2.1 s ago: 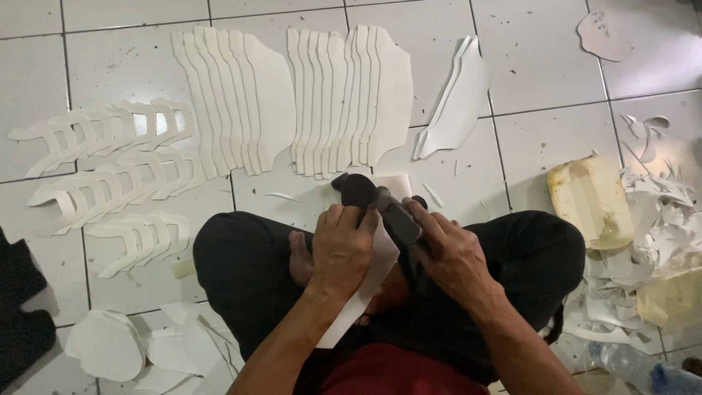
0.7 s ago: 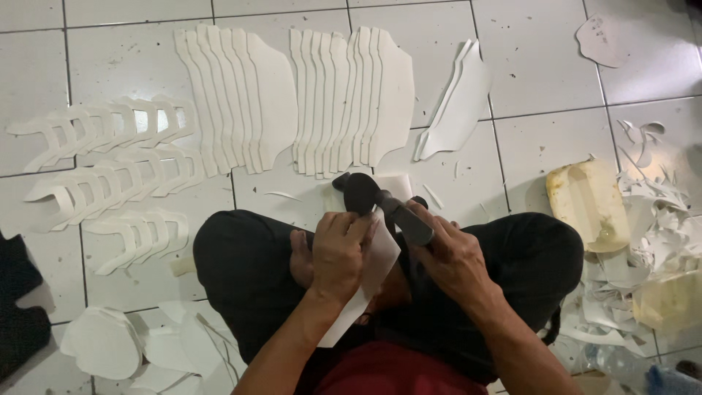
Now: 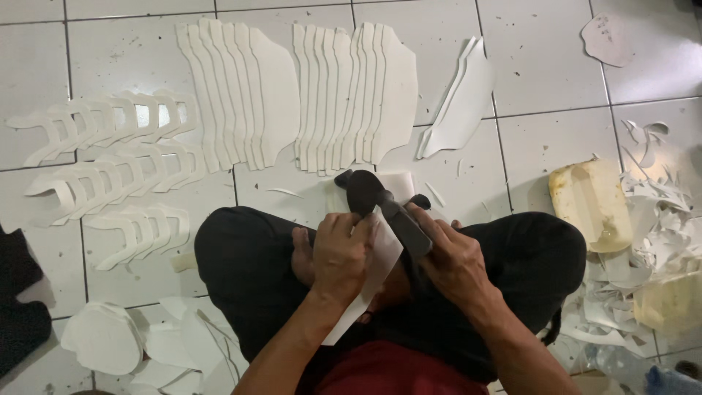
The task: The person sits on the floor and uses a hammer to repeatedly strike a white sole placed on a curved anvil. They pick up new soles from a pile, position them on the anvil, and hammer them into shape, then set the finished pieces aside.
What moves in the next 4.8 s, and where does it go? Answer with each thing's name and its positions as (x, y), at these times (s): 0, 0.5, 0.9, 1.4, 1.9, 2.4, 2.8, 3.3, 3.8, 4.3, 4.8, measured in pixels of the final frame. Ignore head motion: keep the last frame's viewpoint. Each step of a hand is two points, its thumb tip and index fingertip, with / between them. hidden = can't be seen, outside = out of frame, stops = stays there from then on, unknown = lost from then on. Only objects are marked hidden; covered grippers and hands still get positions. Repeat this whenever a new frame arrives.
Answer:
left hand: (374, 224)/(373, 222) (378, 221)/(372, 230) (372, 221)/(371, 224) (373, 222)/(372, 223) (370, 224)/(371, 224) (372, 228)/(369, 227) (368, 233)/(359, 223) (370, 236)/(368, 228) (372, 235)/(359, 224) (371, 234)/(369, 231) (369, 234)/(367, 221)
right hand: (411, 248)/(409, 210) (412, 247)/(410, 210) (410, 240)/(407, 202) (407, 245)/(399, 210) (407, 252)/(406, 213) (401, 255)/(400, 221) (398, 252)/(399, 216) (400, 255)/(401, 220) (397, 249)/(402, 215) stops

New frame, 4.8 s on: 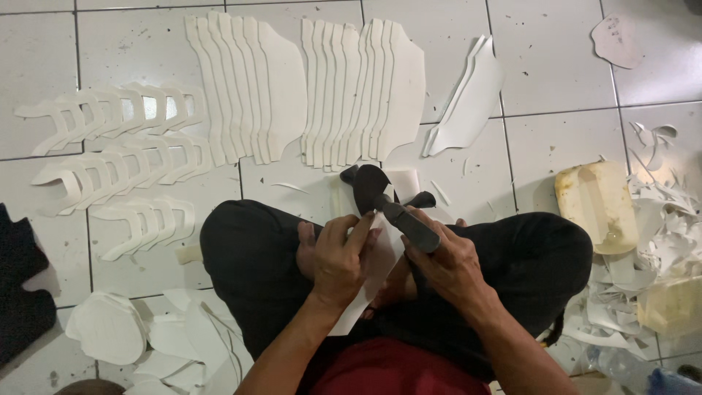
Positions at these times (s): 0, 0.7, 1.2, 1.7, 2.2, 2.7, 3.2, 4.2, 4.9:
dark cobbler's hammer: (411, 226) (410, 231) (405, 233) (409, 237) (400, 238) (434, 222) (451, 210) (460, 207) (472, 210)
white sole-shaped piece: (377, 262) (376, 263) (375, 263) (375, 262) (375, 265) (380, 257) (391, 258) (405, 262) (397, 229)
left hand: (376, 228)/(374, 214) (372, 226)/(375, 221) (373, 228)/(373, 224) (372, 228)/(372, 221) (372, 224)/(367, 228) (377, 234)/(368, 225) (391, 244)/(387, 236) (401, 261)/(397, 240) (378, 249)/(388, 241)
right hand: (402, 244)/(408, 208) (406, 248)/(409, 211) (409, 253)/(408, 218) (406, 253)/(408, 217) (405, 252)/(401, 219) (418, 238)/(433, 228) (433, 231)/(434, 217) (427, 238)/(441, 220) (450, 241)/(451, 222)

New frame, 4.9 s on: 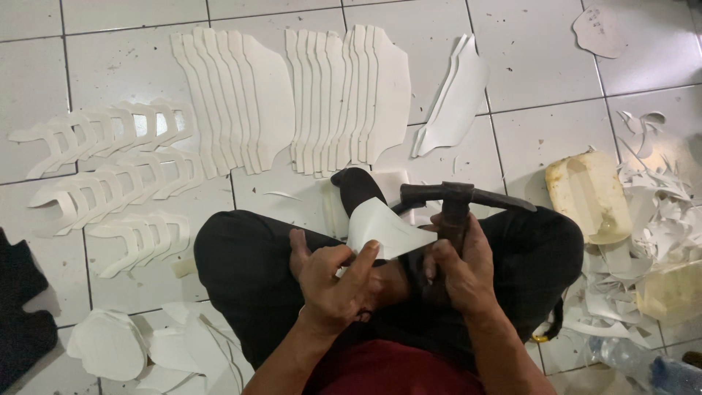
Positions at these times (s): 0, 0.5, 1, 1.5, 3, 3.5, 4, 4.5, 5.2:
dark cobbler's hammer: (455, 208) (493, 205) (612, 185) (430, 222) (407, 219) (402, 215) (402, 211) (396, 212) (404, 223)
white sole-shaped piece: (382, 232) (398, 232) (432, 208) (386, 212) (390, 182) stops
left hand: (362, 253)/(370, 244) (343, 256)/(342, 241) (362, 244)/(368, 239) (361, 217)/(361, 205) (369, 211)/(368, 206) (370, 209)/(369, 204) (364, 206)/(368, 204) (361, 200)/(361, 211) (370, 211)/(364, 212)
right hand: (435, 241)/(436, 222) (450, 236)/(466, 217) (566, 183)/(584, 186) (421, 246)/(432, 244) (407, 242)/(412, 208) (403, 232)/(406, 200) (403, 231)/(403, 195) (403, 237)/(402, 198) (399, 236)/(400, 199)

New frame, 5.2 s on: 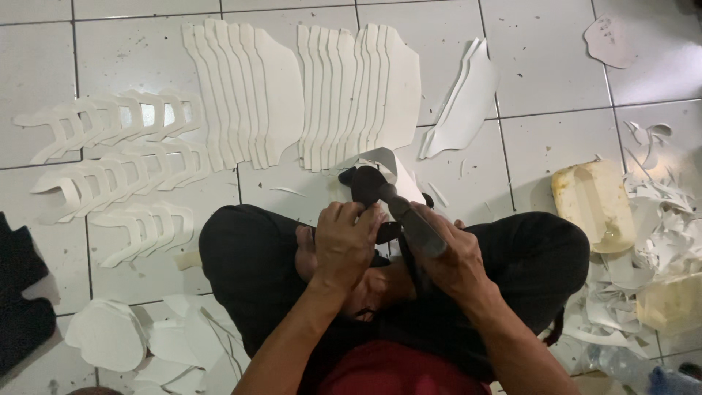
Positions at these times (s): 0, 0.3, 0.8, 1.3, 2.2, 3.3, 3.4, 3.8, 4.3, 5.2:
dark cobbler's hammer: (415, 224) (406, 223) (411, 214) (420, 220) (410, 228) (397, 224) (408, 229) (393, 235) (395, 239) (473, 185)
white sole-shaped piece: (403, 179) (405, 181) (408, 176) (410, 175) (406, 181) (405, 186) (405, 185) (404, 191) stops
left hand: (382, 210)/(375, 211) (381, 210)/(372, 217) (381, 204)/(385, 207) (383, 208)/(376, 210) (377, 214)/(372, 214) (362, 212)/(360, 230) (360, 213)/(365, 229) (356, 218)/(360, 233) (365, 222)/(362, 233) (386, 224)/(385, 226)
right hand: (409, 237)/(411, 199) (406, 242)/(405, 205) (410, 230)/(411, 197) (414, 228)/(421, 202) (405, 235)/(414, 204) (392, 242)/(396, 214) (396, 244)/(402, 215) (391, 250)/(391, 221) (399, 256)/(395, 224) (471, 178)/(459, 188)

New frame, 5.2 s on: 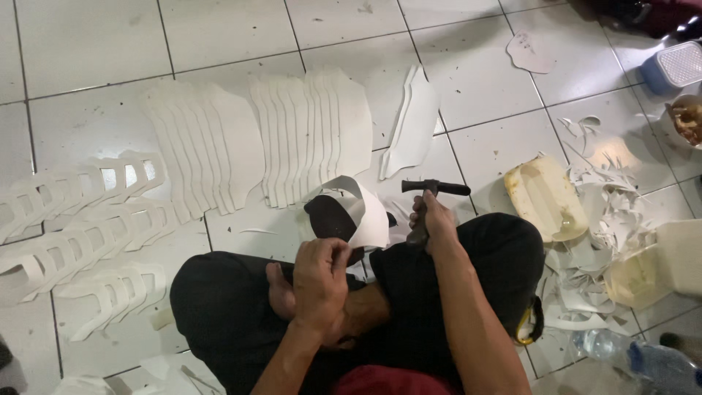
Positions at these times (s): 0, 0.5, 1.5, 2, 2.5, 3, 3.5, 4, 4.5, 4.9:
dark cobbler's hammer: (429, 197) (419, 201) (415, 209) stops
white sole-shaped piece: (369, 214) (390, 269) (439, 261) (411, 273) (404, 256) (472, 204) (428, 117) stops
left hand: (346, 249)/(345, 251) (390, 290)/(400, 283) (445, 282)/(439, 244) (413, 267)/(411, 263) (405, 280)/(383, 247) (411, 289)/(413, 270) (326, 261)/(330, 264) (247, 207)/(246, 209) (267, 179)/(260, 178) (277, 184)/(266, 179)
right hand: (426, 192)/(416, 202) (416, 198)/(409, 203) (486, 230)/(484, 224) (429, 268)/(432, 267) (425, 277)/(426, 259) (499, 183)/(507, 177) (439, 176)/(443, 180) (410, 213)/(428, 218) (403, 218)/(423, 216) (403, 216)/(424, 215)

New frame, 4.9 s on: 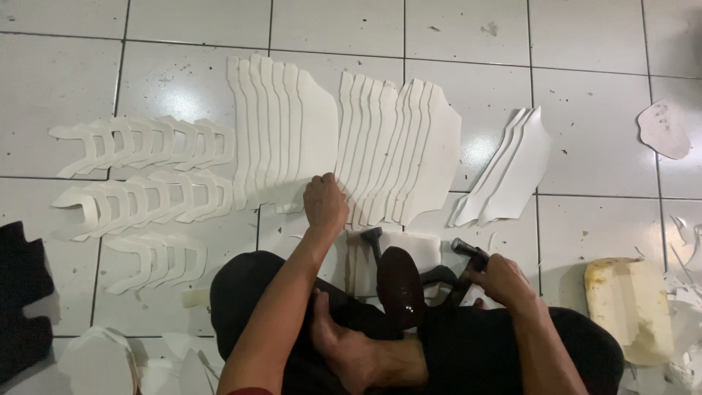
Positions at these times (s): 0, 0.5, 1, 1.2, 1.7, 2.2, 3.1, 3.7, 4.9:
dark cobbler's hammer: (473, 264) (474, 267) (472, 268) (475, 267) (491, 255) (499, 269) (534, 286) (498, 337) (471, 329)
white sole-shaped piece: (318, 132) (321, 135) (329, 138) (330, 139) (318, 208) outside outside (399, 370) (397, 372)
left hand: (341, 196)/(331, 187) (339, 176)/(339, 184) (299, 163)/(300, 173) (313, 173)/(306, 179) (308, 213)/(303, 187) outside (316, 338)/(291, 307) (410, 313)/(410, 299) (405, 304)/(421, 296)
right hand: (463, 273)/(485, 278) (464, 272)/(482, 278) (461, 274)/(480, 283) (453, 277)/(474, 292) (471, 261)/(498, 263) (491, 283)/(494, 285) (513, 294)/(517, 289) (475, 354)/(482, 347) (455, 341)/(475, 305)

